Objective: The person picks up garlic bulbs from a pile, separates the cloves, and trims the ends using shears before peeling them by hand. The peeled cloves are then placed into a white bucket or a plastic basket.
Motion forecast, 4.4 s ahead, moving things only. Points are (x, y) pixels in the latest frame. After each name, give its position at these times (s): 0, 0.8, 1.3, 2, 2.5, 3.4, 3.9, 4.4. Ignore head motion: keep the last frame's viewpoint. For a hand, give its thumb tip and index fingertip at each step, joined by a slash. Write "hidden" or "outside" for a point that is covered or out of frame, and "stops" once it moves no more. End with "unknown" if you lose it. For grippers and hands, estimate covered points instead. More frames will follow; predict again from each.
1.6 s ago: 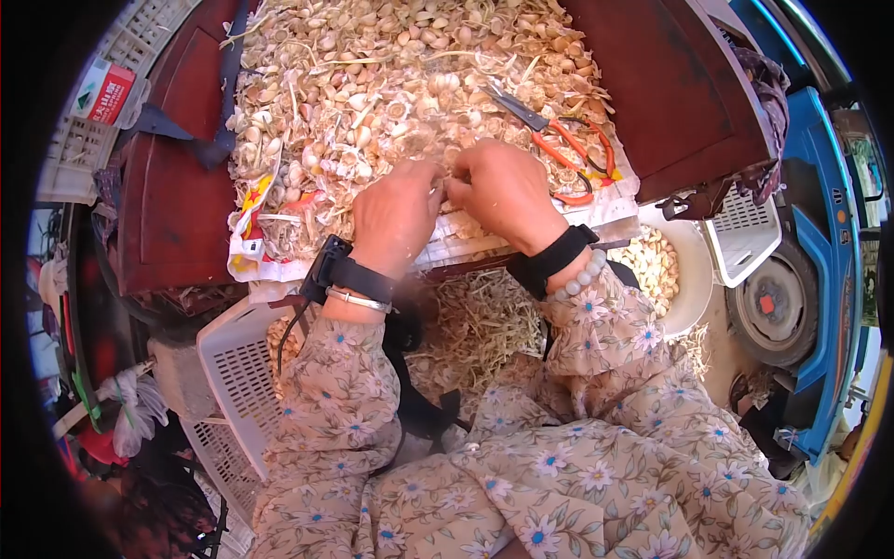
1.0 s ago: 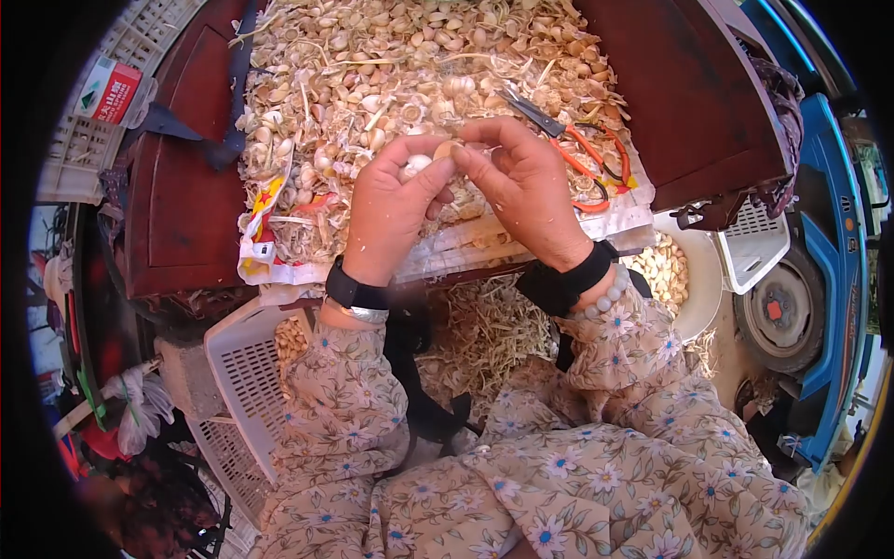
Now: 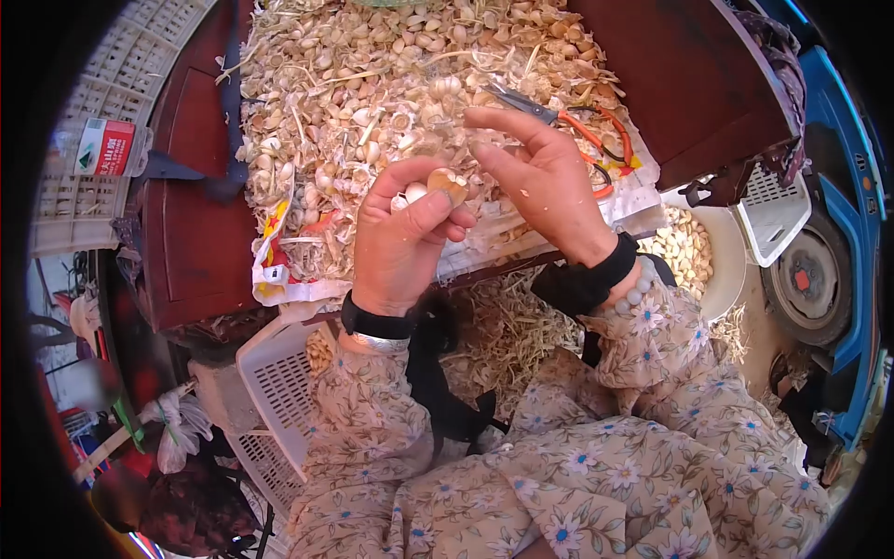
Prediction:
handful of garlic cloves: (433, 189) (327, 425) (310, 478) hidden hidden hidden hidden hidden
left hand: (433, 198)/(433, 161) (343, 417)/(353, 389) (283, 473)/(287, 460) (376, 187)/(365, 165) (406, 172)/(402, 160) (354, 163)/(370, 164) (360, 171)/(367, 170) (431, 189)/(429, 173)
right hand: (474, 138)/(468, 123) (341, 446)/(306, 443) (339, 287)/(322, 239) (451, 172)/(447, 164) (459, 159)/(456, 144) (426, 175)/(436, 158) (438, 141)/(442, 136) (469, 182)/(470, 175)

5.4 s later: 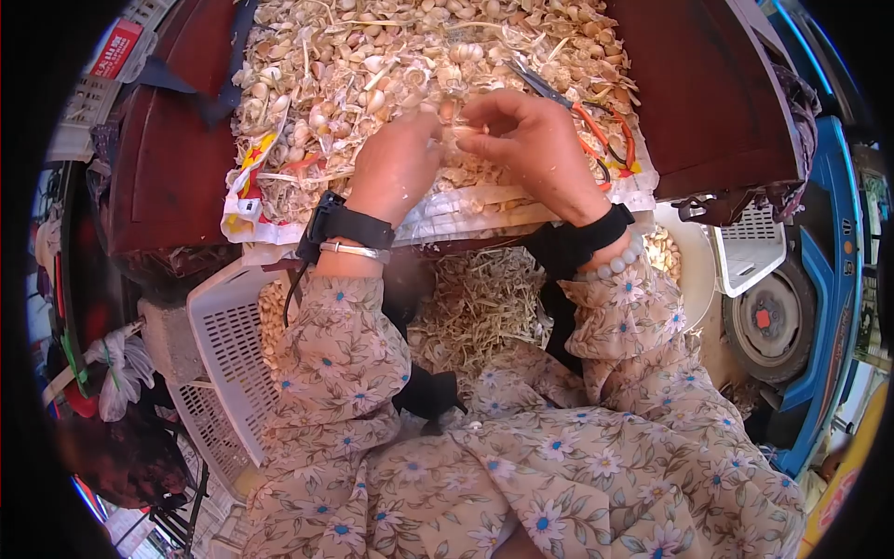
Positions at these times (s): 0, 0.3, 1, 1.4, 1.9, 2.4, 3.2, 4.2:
handful of garlic cloves: hidden hidden (438, 131) (231, 338) hidden hidden hidden hidden
left hand: (438, 149)/(433, 135) (436, 127)/(428, 134) (422, 116)/(435, 123) (209, 312)/(221, 307) (234, 419)/(228, 388) (324, 329)/(325, 307) (386, 117)/(383, 89) (387, 138)/(388, 136)
right hand: (466, 139)/(470, 122) (471, 114)/(477, 108) (451, 126)/(450, 117) (424, 258)/(422, 85) unknown

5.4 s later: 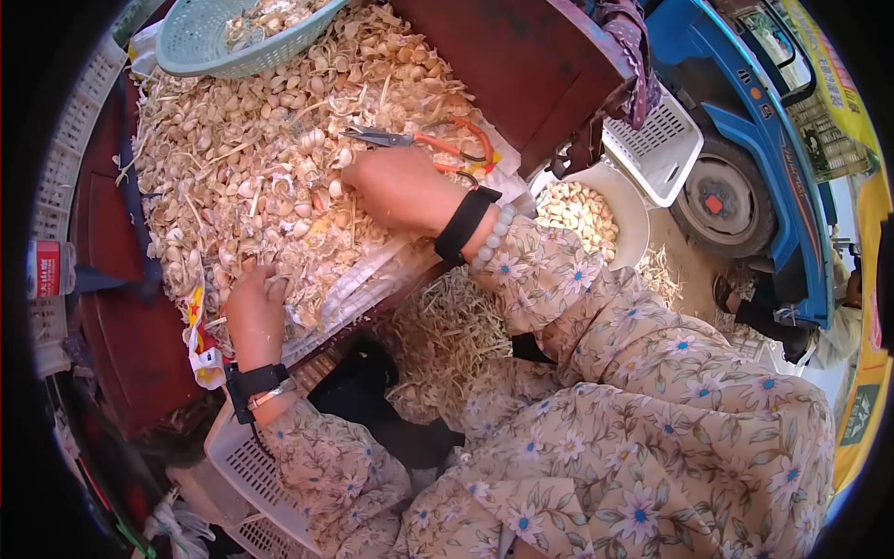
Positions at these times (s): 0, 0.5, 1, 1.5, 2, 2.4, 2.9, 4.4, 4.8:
handful of garlic cloves: hidden hidden hidden hidden (266, 266) (283, 266) hidden (315, 266) (309, 272)
left hand: (276, 283)/(268, 270) (278, 283)/(265, 277) (271, 283)/(254, 271) (268, 239)/(270, 235) (243, 241)/(254, 239) (256, 235)/(273, 223) outside/(488, 540) (253, 241)/(308, 211) (264, 244)/(301, 225)
right hand: (367, 196)/(361, 189) (329, 189)/(322, 177) (339, 196)/(329, 181) (297, 258)/(307, 231) (298, 260)/(289, 241) (306, 199)/(301, 190) (318, 198)/(309, 191) (314, 193)/(290, 177) (288, 201)/(273, 182)

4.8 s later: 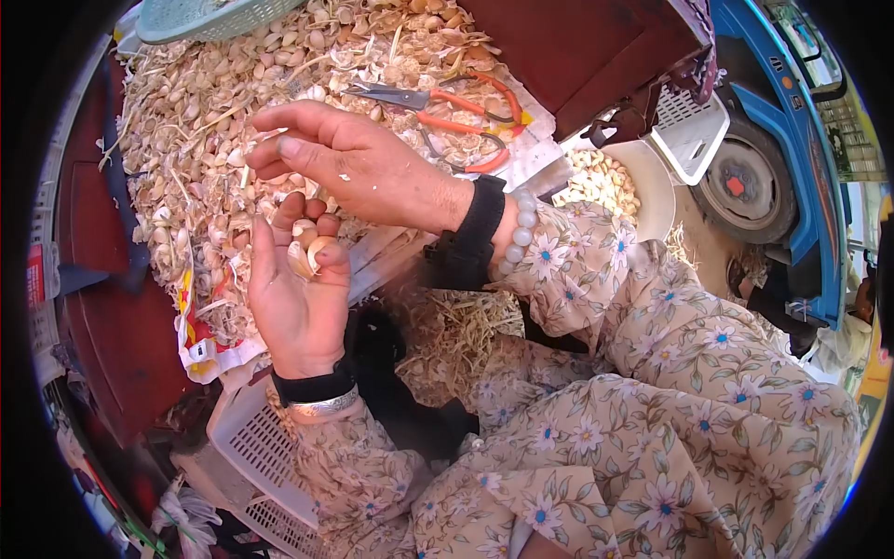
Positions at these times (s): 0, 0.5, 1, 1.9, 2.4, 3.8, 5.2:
handful of garlic cloves: (306, 252) (257, 267) (266, 238) (248, 266) (246, 287) (301, 277) (229, 482)
left hand: (251, 221)/(295, 196) (224, 233)/(241, 219) (282, 208)/(273, 185) (215, 241)/(223, 226) (214, 249)/(220, 240) (282, 205)/(280, 190) (239, 481)/(229, 456)
right hand: (277, 169)/(260, 147) (326, 201)/(319, 193) (299, 213)/(290, 189) (336, 167)/(323, 146) (338, 160)/(315, 149) (307, 202)/(301, 184) (277, 173)/(271, 157)

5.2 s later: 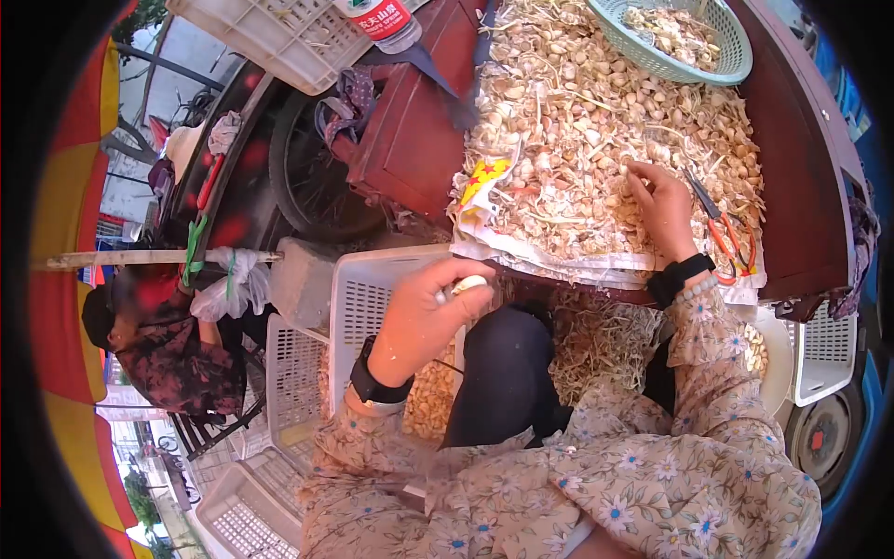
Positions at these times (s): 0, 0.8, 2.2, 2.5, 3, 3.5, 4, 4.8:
white garlic piece: hidden hidden hidden hidden hidden hidden (612, 195) (637, 220)
left hand: (487, 292)/(487, 274) (633, 215)/(630, 217) (589, 194)/(604, 180) (617, 211)/(624, 195) (608, 199)/(606, 195) (606, 168)/(618, 179) (631, 189)/(627, 188) (658, 221)/(653, 212)
right hand: (634, 177)/(635, 166) (640, 237)/(644, 226) (641, 200)/(642, 192) (644, 202)/(645, 199) (638, 200)/(635, 186) (646, 181)/(642, 164) (646, 194)/(641, 181) (659, 208)/(665, 213)

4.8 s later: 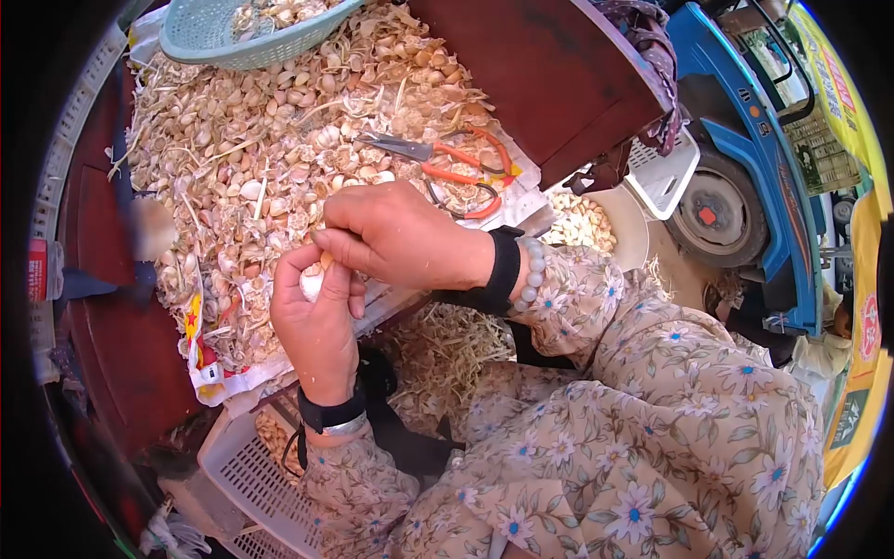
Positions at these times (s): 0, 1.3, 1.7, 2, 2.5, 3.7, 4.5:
garlic clove with loose skin: hidden hidden hidden hidden (314, 228) (441, 528) outside
left hand: (338, 255)/(329, 245) outside outside unknown
right hand: (327, 241)/(343, 233) (354, 195)/(337, 190) (348, 196)/(347, 184) (347, 185)/(344, 176) (334, 222)/(328, 209) (460, 522)/(446, 517) outside

